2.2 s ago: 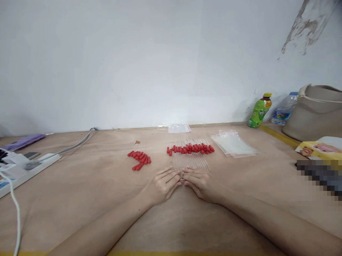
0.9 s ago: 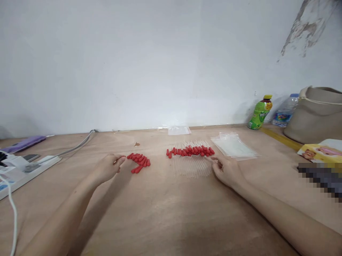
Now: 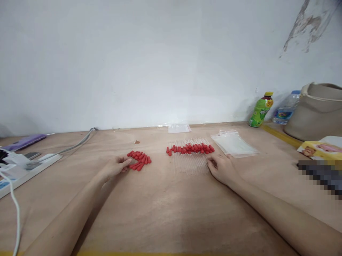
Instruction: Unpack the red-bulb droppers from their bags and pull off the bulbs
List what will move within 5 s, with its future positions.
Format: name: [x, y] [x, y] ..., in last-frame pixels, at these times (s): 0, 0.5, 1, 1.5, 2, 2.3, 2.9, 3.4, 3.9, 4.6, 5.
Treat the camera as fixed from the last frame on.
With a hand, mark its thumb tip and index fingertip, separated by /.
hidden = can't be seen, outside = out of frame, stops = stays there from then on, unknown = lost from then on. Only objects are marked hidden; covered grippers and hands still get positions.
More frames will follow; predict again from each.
red rubber bulb: [167, 150] [167, 150] [168, 151] [167, 168] [174, 175] [176, 176] [177, 180] [175, 182] [155, 173] [132, 162] [132, 162]
clear dropper tube: hidden hidden hidden [184, 166] [183, 174] [182, 176] [182, 179] [183, 182] [193, 170] [210, 157] [211, 161]
left hand: [135, 160]/[132, 163] [161, 151]/[158, 153] [170, 149]/[167, 151] [168, 170]/[168, 167] [175, 178]/[177, 172] [177, 179]/[181, 173] [176, 183]/[181, 181] [175, 184]/[179, 184] [163, 178]/[167, 177] [134, 162]/[132, 162] [134, 159]/[132, 163]
right hand: [210, 160]/[209, 162] [212, 156]/[209, 157] [213, 155]/[211, 153] [197, 172]/[192, 159] [186, 177]/[182, 174] [186, 179]/[179, 172] [187, 182]/[182, 181] [189, 183]/[183, 180] [203, 173]/[196, 170] [215, 157]/[213, 156] [215, 158]/[211, 156]

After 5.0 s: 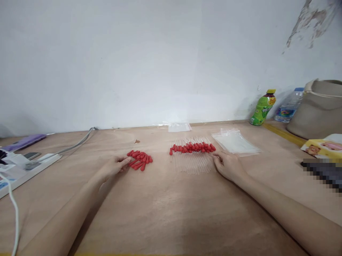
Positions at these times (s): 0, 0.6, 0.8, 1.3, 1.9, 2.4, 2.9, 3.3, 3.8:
red rubber bulb: hidden hidden hidden hidden [175, 177] [177, 179] [179, 180] [180, 181] [179, 184]
clear dropper tube: hidden hidden hidden hidden [188, 176] [185, 179] [183, 180] [183, 181] [184, 183]
left hand: [133, 158]/[132, 163] [173, 154]/[171, 155] [190, 148]/[185, 147] [188, 138]/[185, 141] [170, 179]/[169, 183] [179, 183]/[183, 175] [180, 183]/[185, 174] [180, 185]/[184, 180] [178, 186]/[182, 183]
right hand: [216, 157]/[212, 155] [212, 157]/[211, 163] [214, 155]/[214, 163] [214, 154]/[212, 160] [193, 180]/[187, 168] [189, 180]/[183, 176] [187, 181]/[178, 177] [187, 184]/[182, 182] [190, 185]/[183, 181]

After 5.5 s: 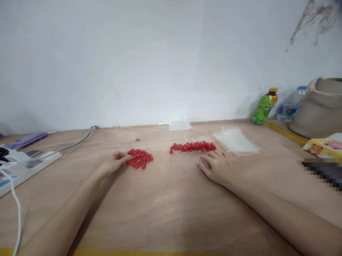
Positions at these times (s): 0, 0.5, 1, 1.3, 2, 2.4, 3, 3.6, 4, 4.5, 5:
red rubber bulb: [171, 151] [171, 151] [165, 146] [171, 164] [179, 174] [180, 176] [181, 179] [179, 182] [168, 170] [124, 145] [127, 159]
clear dropper tube: hidden hidden hidden [185, 159] [187, 174] [185, 175] [186, 179] [186, 182] [197, 157] [202, 156] [199, 160]
left hand: [132, 156]/[128, 158] [169, 151]/[165, 151] [166, 148]/[162, 151] [169, 166]/[167, 165] [183, 182]/[184, 172] [183, 179]/[187, 171] [181, 182]/[185, 179] [181, 186]/[183, 182] [167, 173]/[169, 170] [125, 147]/[122, 142] [132, 157]/[126, 158]
right hand: [199, 162]/[202, 159] [200, 166]/[200, 169] [200, 165]/[200, 168] [197, 168]/[194, 155] [190, 175]/[185, 173] [189, 177]/[182, 174] [190, 181]/[187, 180] [192, 184]/[187, 179] [204, 164]/[199, 159] [206, 156]/[203, 157] [199, 162]/[198, 157]

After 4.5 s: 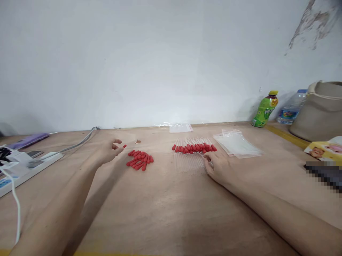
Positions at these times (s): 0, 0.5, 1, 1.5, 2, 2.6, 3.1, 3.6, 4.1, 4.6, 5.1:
red rubber bulb: [125, 146] [128, 160] [127, 160] [127, 161] [127, 161] [127, 161] [127, 161] [127, 161] [127, 161] [127, 161] hidden
red rubber bulb: [174, 147] [174, 147] [174, 147] [174, 149] [168, 166] [176, 175] [180, 178] [180, 181] [179, 182] [160, 162] [131, 150]
clear dropper tube: hidden hidden hidden hidden [183, 162] [187, 174] [185, 177] [185, 181] [186, 182] [198, 155] [197, 158]
left hand: [126, 148]/[123, 143] [132, 159]/[127, 159] [146, 149]/[145, 150] [175, 146]/[170, 149] [166, 167]/[167, 165] [175, 181]/[176, 173] [181, 181]/[184, 176] [182, 184]/[184, 180] [179, 185]/[183, 183] [159, 163]/[161, 160] [130, 152]/[127, 149]
right hand: [206, 158]/[204, 159] [200, 164]/[199, 159] [199, 168]/[198, 162] [202, 166]/[200, 163] [200, 170]/[195, 157] [192, 176]/[187, 173] [189, 181]/[183, 175] [190, 183]/[186, 182] [191, 184]/[187, 183] [204, 160]/[200, 156] [202, 159]/[199, 159]

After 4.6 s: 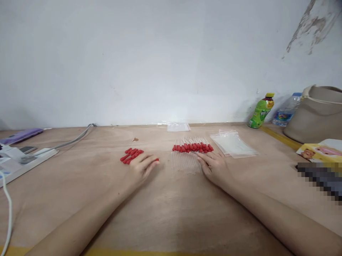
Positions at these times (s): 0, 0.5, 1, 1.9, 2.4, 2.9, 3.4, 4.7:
red rubber bulb: [157, 160] [128, 147] [125, 155] hidden hidden hidden hidden hidden
red rubber bulb: hidden hidden hidden [178, 147] [170, 158] [173, 173] [177, 176] [175, 179]
clear dropper tube: hidden hidden hidden hidden [181, 151] [184, 173] [182, 176] [183, 178]
left hand: [155, 162]/[158, 159] [127, 149]/[124, 146] [126, 151]/[122, 155] [181, 150]/[181, 148] [169, 161]/[169, 159] [169, 177]/[173, 172] [178, 179]/[181, 175] [174, 181]/[176, 179]
right hand: [200, 159]/[197, 155] [199, 158]/[195, 158] [195, 160]/[195, 157] [200, 160]/[199, 162] [199, 161]/[197, 151] [188, 174]/[185, 172] [185, 180]/[180, 173] [193, 178]/[187, 176]

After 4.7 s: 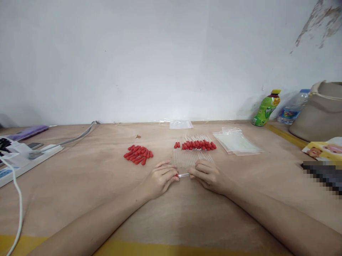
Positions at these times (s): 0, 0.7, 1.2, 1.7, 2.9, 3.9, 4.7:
red rubber bulb: [177, 176] [123, 144] [127, 152] hidden hidden hidden hidden
clear dropper tube: [185, 175] [199, 156] [196, 160] hidden hidden hidden hidden
red rubber bulb: [176, 145] [176, 145] [176, 145] [176, 145] [173, 164] hidden [179, 175]
clear dropper tube: hidden hidden hidden hidden [187, 163] [183, 171] [184, 175]
left hand: [176, 177]/[178, 175] [124, 146]/[122, 141] [132, 154]/[128, 152] unknown
right hand: [195, 175]/[189, 173] [200, 155]/[197, 156] [196, 162]/[193, 157] [194, 162]/[195, 159] [192, 168]/[188, 155] [187, 174]/[181, 169] [189, 177]/[185, 177]

